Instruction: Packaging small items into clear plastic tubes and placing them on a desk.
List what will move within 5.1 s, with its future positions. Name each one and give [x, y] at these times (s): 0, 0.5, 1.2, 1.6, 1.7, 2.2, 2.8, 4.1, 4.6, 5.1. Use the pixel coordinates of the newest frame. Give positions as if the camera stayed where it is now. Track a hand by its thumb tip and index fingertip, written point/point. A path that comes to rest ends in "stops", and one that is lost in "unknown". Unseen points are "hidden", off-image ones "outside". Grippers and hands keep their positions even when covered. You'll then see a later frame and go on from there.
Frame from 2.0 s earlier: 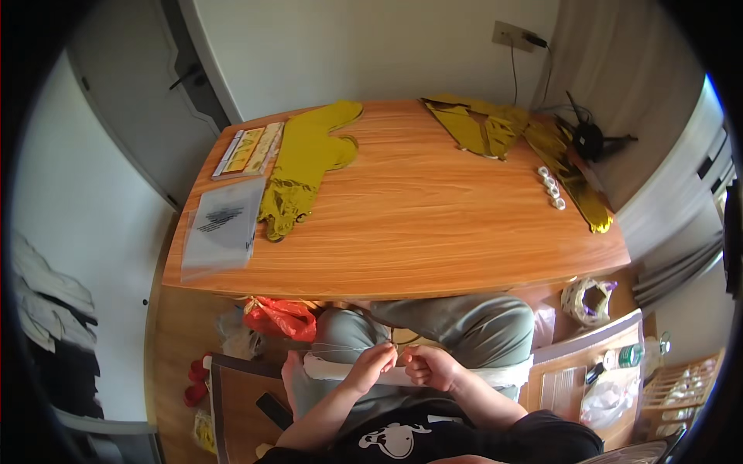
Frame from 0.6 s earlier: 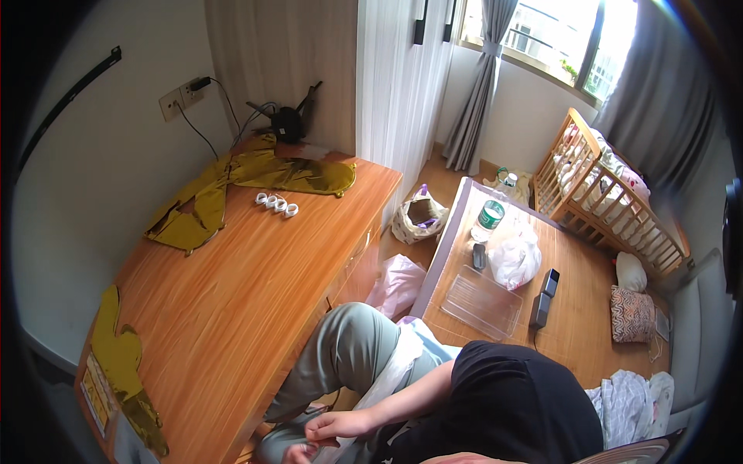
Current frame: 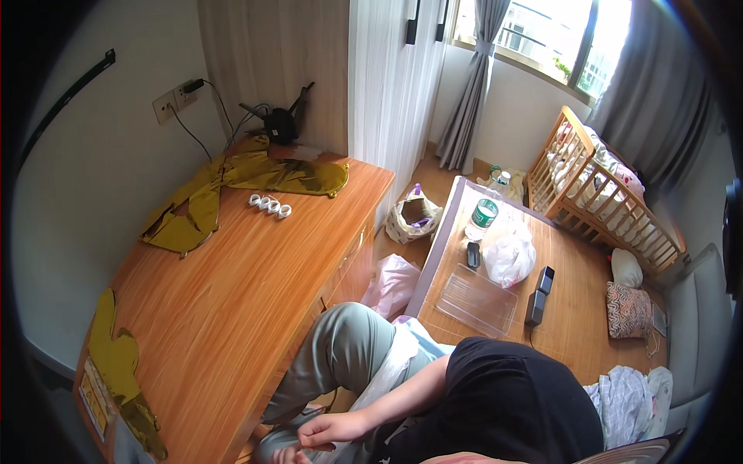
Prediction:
white string, wound into a small coil: [298, 450] [313, 462] [303, 461] outside [307, 443] [297, 452] hidden hidden [319, 446] [302, 371]
left hand: [306, 452]/[296, 445] outside/[318, 459] outside/[300, 449] outside/[313, 454] [311, 459]/[309, 446] [296, 463]/[305, 452] [337, 456]/[330, 453] [354, 449]/[359, 444] [320, 449]/[310, 452] [294, 451]/[291, 449]
right hand: [305, 444]/[317, 452] [314, 445]/[323, 453] [320, 453]/[330, 457] [319, 443]/[323, 448] [320, 443]/[325, 449] [325, 450]/[332, 455] [331, 449]/[333, 450] [351, 439]/[346, 438] [329, 442]/[321, 442] [308, 353]/[305, 351]

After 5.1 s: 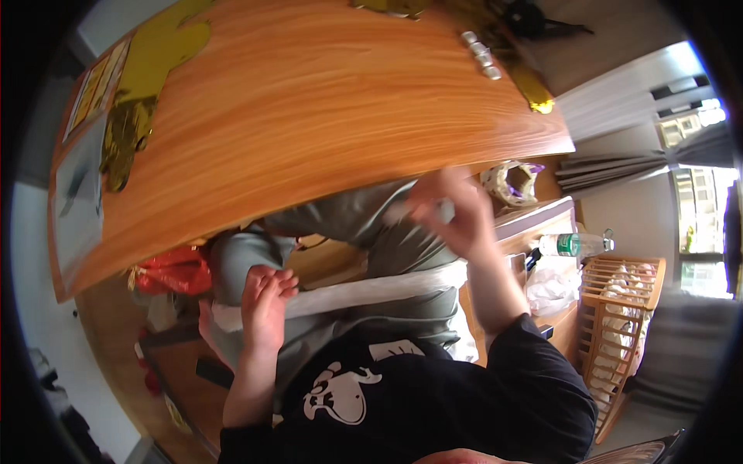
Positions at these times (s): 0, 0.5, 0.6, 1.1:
white string, wound into a small coil: [397, 213] [495, 87] stops
left hand: [276, 280]/[274, 274] [270, 283]/[269, 279] [269, 282]/[268, 278] [236, 270]/[238, 263]
right hand: [420, 201]/[423, 198] [505, 84]/[507, 83] [506, 84]/[510, 82] [507, 119]/[510, 111]

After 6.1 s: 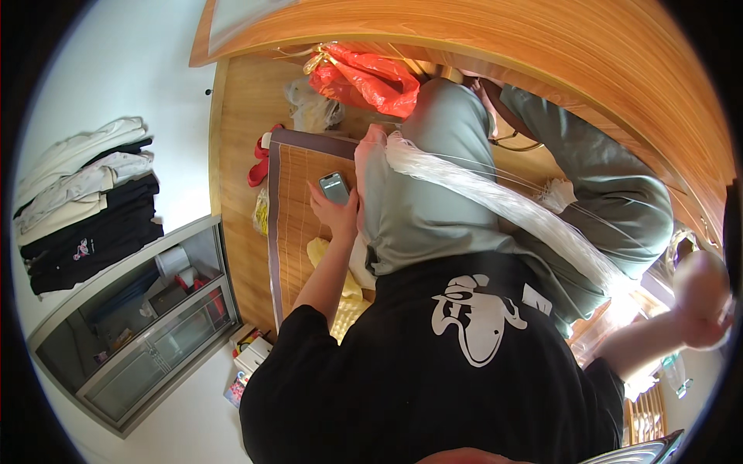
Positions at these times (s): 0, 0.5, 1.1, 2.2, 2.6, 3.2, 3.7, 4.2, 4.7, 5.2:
white string, wound into a small coil: hidden [509, 255] [506, 209] [512, 195] [511, 224] [524, 216] [529, 199] [509, 241] [527, 194] [520, 220]
left hand: [355, 192]/[316, 182] [513, 256]/[517, 241] [489, 181]/[497, 192] [492, 191]/[515, 204] [493, 212]/[517, 220] [501, 227]/[523, 218] [515, 249]/[518, 211] [500, 224]/[522, 215] [513, 214]/[523, 204] [512, 244]/[516, 211]

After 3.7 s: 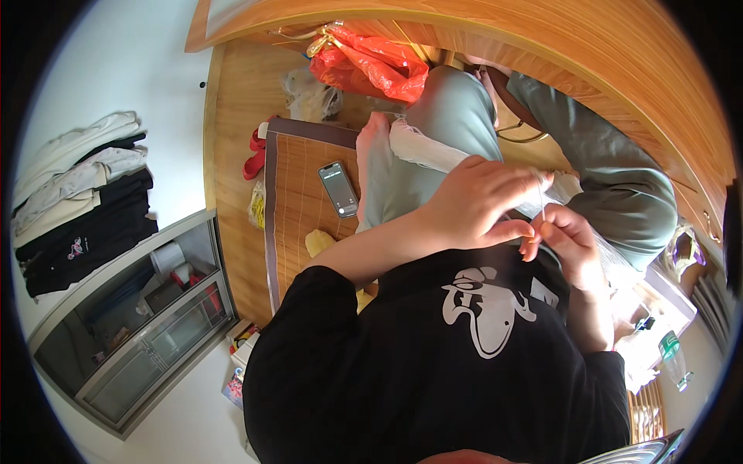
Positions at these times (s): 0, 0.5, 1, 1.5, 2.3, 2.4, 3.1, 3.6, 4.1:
white string, wound into a small coil: [542, 188] [532, 231] [556, 185] [551, 211] [553, 186] [556, 198] [562, 224] [564, 221] [598, 209]
left hand: [529, 239]/[530, 200] [516, 213]/[537, 204] [530, 203]/[536, 193] [527, 234]/[528, 200] [536, 205]/[546, 185] [540, 215]/[549, 196] [539, 235]/[545, 234] [539, 227]/[531, 199] [541, 206]/[533, 159]
right hand: [544, 224]/[538, 239] [538, 217]/[526, 230] [538, 211]/[525, 232] [560, 207]/[545, 223] [545, 196]/[532, 203] [542, 207]/[533, 209] [561, 206]/[555, 218] [560, 201]/[551, 212] [581, 217]/[587, 204]

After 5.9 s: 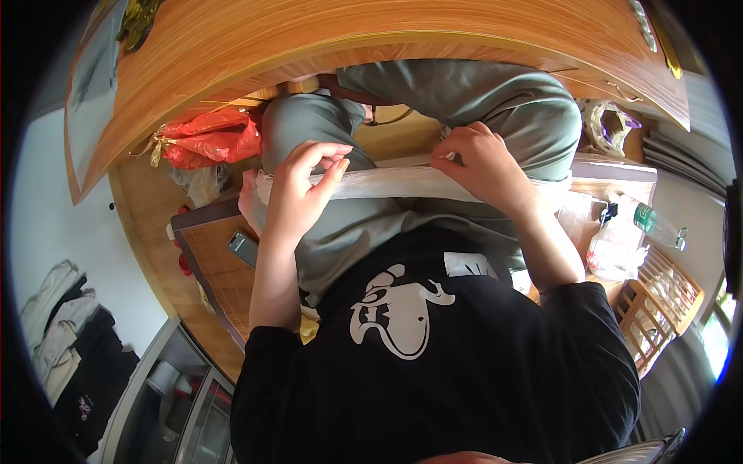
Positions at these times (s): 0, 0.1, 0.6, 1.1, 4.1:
white string, wound into a small coil: hidden hidden hidden [427, 169] [350, 143]
left hand: [345, 163]/[345, 151] [343, 164]/[345, 153] [358, 157]/[361, 144] [418, 178]/[412, 165] [221, 202]/[195, 180]
right hand: [443, 162]/[443, 157] [442, 166]/[443, 162] [445, 156]/[449, 153] [446, 164]/[446, 160] [578, 118]/[599, 78]

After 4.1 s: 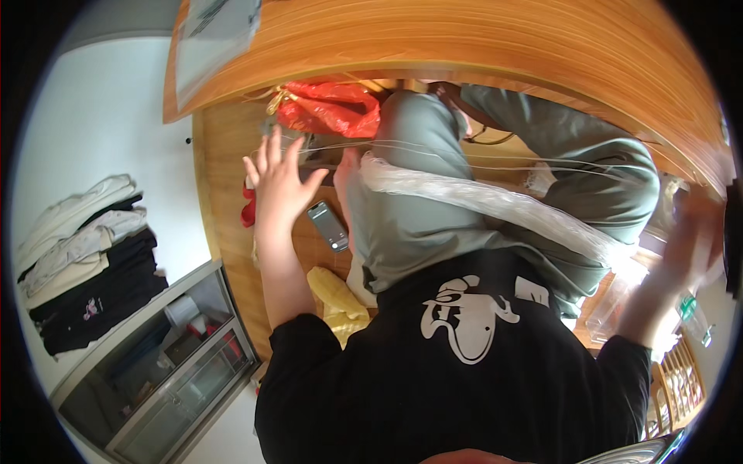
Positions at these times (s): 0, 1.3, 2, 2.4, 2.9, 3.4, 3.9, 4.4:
white string, wound into a small coil: [476, 158] [480, 166] [477, 170] [483, 166] [482, 182] [478, 184] [475, 154] [473, 205]
left hand: [319, 172]/[299, 144] [478, 180]/[480, 197] [468, 173]/[475, 161] [475, 178]/[482, 166] [471, 175]/[465, 188] [461, 168]/[476, 185] [473, 176]/[474, 167] [453, 213]/[468, 213]
right hand: [656, 191]/[678, 161] [519, 163]/[511, 182] [484, 199]/[470, 214] [494, 193]/[482, 211] [504, 181]/[487, 196] [496, 186]/[483, 199] [490, 196]/[480, 213] [480, 215]/[479, 228]

